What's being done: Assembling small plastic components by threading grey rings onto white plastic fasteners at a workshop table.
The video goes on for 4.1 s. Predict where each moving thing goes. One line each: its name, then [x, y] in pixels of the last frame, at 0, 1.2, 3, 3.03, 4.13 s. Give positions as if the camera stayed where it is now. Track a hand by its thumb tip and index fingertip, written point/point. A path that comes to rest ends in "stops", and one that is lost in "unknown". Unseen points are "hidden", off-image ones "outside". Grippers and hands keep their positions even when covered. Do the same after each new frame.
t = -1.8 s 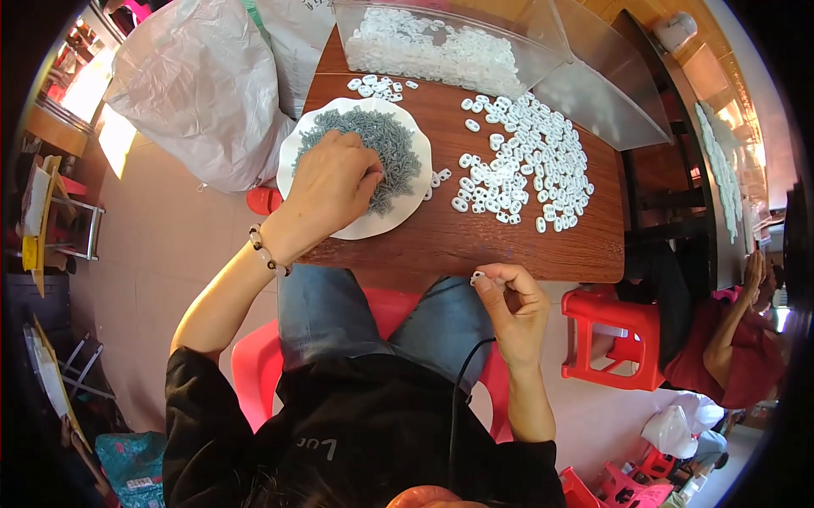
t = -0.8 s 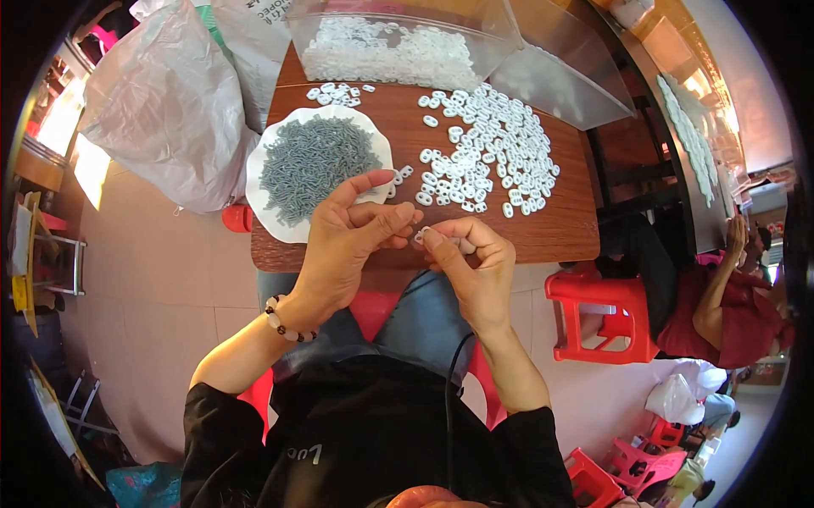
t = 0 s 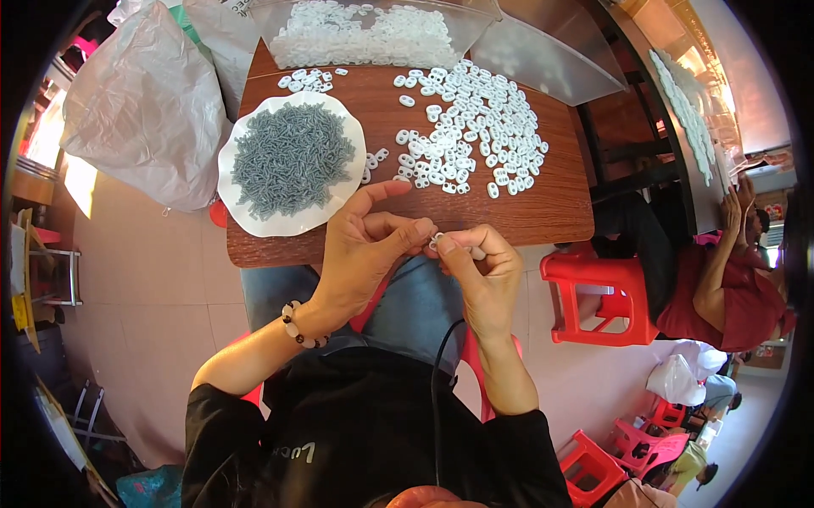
small white plastic insert: [435, 241] [433, 241] [469, 250] [469, 251] [464, 270]
small grey plastic pin: [426, 237] hidden [463, 243] [463, 243] hidden
left hand: [423, 225]/[405, 192] [407, 217]/[419, 213] [467, 168]/[460, 160] [467, 167]/[459, 159] [453, 248]/[456, 242]
right hand: [447, 242]/[445, 244] [444, 241]/[441, 243] [479, 250]/[473, 253] [479, 250]/[473, 253] [476, 269]/[470, 270]

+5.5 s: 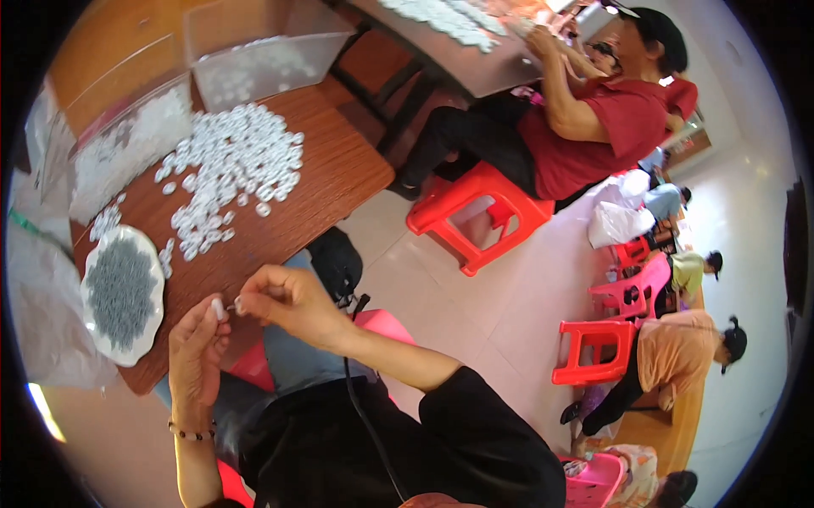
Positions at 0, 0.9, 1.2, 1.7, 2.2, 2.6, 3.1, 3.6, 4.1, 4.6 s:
white oval plastic shell: [219, 309] [233, 304] [235, 305] [240, 310] [242, 316] [246, 315] [250, 295] [251, 292] [246, 293] [221, 262]
small white plastic insert: [239, 305] [247, 305] [249, 305] [247, 310] [252, 319] [255, 315] [259, 309] [260, 306] [264, 302] hidden
left hand: [209, 310]/[219, 299] [223, 307]/[234, 303] [225, 308]/[236, 304] [232, 317]/[241, 308] [236, 327]/[244, 314] [242, 328]/[247, 314] [240, 306]/[252, 302] [238, 300]/[253, 300] [236, 297]/[254, 299] [222, 275]/[219, 266]
right hand: [245, 301]/[244, 300] [249, 300]/[255, 302] [251, 300]/[257, 302] [250, 309]/[254, 307] [253, 316]/[252, 311] [256, 315]/[266, 319] [263, 301]/[272, 309] [265, 298]/[272, 306] [268, 293]/[272, 301] [246, 255]/[248, 250]

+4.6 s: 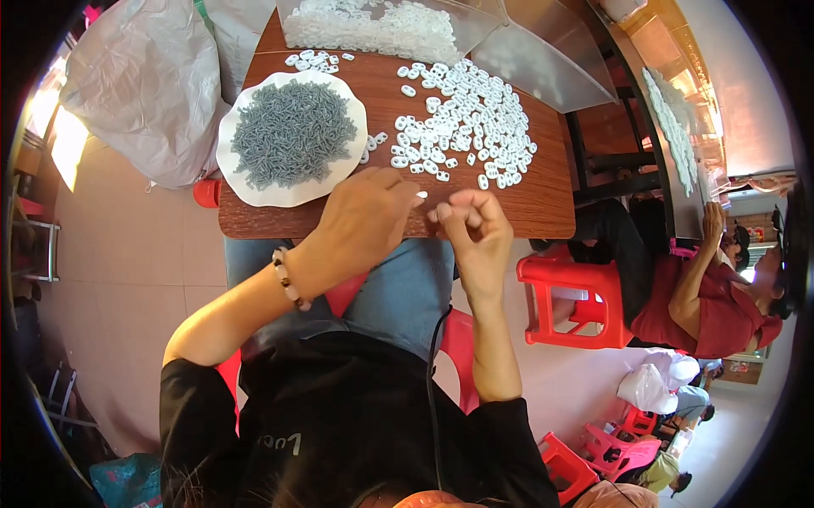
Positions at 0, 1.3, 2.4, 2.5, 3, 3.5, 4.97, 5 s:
right hand: [447, 207]/[450, 204] [434, 207]/[439, 203] [431, 208]/[423, 204] [431, 210]/[422, 206] [429, 214]/[424, 208] [433, 214]/[424, 214] [417, 325]/[412, 322] [406, 287]/[404, 283]

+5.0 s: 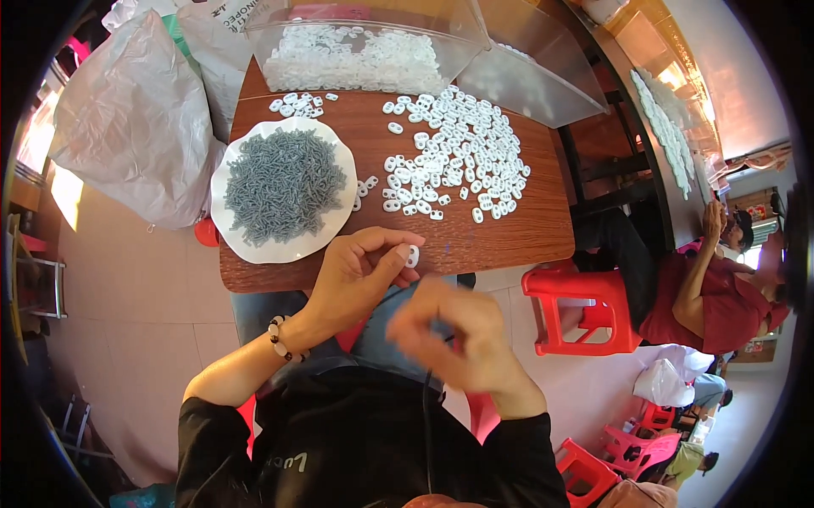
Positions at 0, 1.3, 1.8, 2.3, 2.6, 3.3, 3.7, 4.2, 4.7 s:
white oval plastic shell: [412, 255] [429, 231] [421, 247] [416, 247] [414, 245] [415, 252] [413, 254] [424, 260] [420, 261]
left hand: [409, 250]/[421, 243] [397, 244]/[408, 225] [408, 252]/[420, 233] [408, 251]/[417, 239] [407, 246]/[410, 241] [404, 259]/[407, 245] [402, 260]/[409, 246] [395, 268]/[415, 252] [400, 269]/[419, 248]
right hand: [402, 342]/[399, 337] [436, 239]/[442, 240] [426, 252]/[423, 258] [431, 244]/[424, 257] [429, 242]/[420, 261] [431, 256]/[430, 254] [428, 259]/[429, 257] [437, 253]/[426, 259] [429, 261]/[427, 261]

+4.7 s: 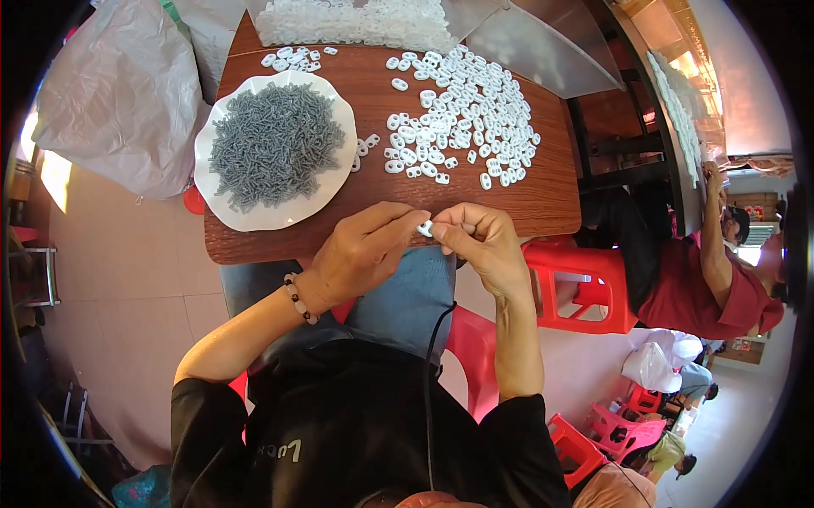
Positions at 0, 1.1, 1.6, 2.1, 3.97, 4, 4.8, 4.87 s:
white oval plastic shell: [426, 229] [421, 218] [433, 206] [430, 217] [468, 195] [449, 194] [402, 338] [402, 338]
left hand: [403, 236]/[426, 214] [407, 214]/[411, 207] [407, 203]/[413, 183] [413, 206]/[422, 196] [416, 207]/[429, 217] [416, 209]/[429, 220] [380, 330]/[379, 325] [382, 338]/[386, 330]
right hand: [436, 228]/[432, 228] [428, 219]/[428, 218] [442, 213]/[447, 211] [434, 221]/[437, 229] [447, 202]/[452, 198] [453, 197]/[458, 195] [466, 183]/[461, 185] [463, 184]/[458, 187]

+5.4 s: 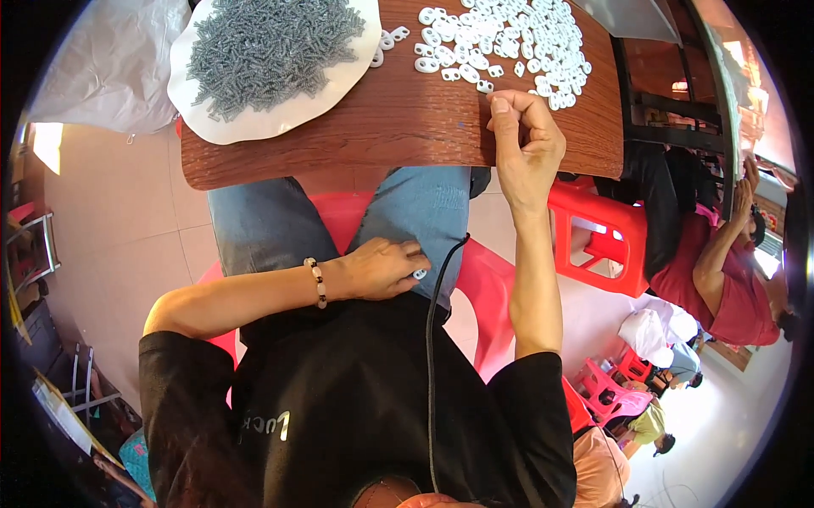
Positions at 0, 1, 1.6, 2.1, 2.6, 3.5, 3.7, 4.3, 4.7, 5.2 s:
white oval plastic shell: [420, 273] [368, 256] [373, 246] [373, 247] [403, 189] [465, 109] [464, 108] [454, 92] [459, 90] [465, 102]
left hand: [411, 282]/[423, 270] [368, 271]/[367, 252] [374, 261]/[373, 239] [374, 264]/[374, 240] [404, 207]/[407, 178] [462, 125]/[464, 97] [463, 124]/[463, 98] [446, 81]/[454, 99] [451, 84]/[459, 92] [459, 91]/[467, 94]
right hand: [499, 103]/[494, 103] [445, 145]/[443, 175] [441, 141]/[446, 171] [441, 138]/[447, 169] [452, 181]/[430, 185] [475, 120]/[472, 122] [473, 118]/[470, 122] [492, 96]/[485, 98] [484, 108]/[484, 87] [478, 117]/[482, 101]

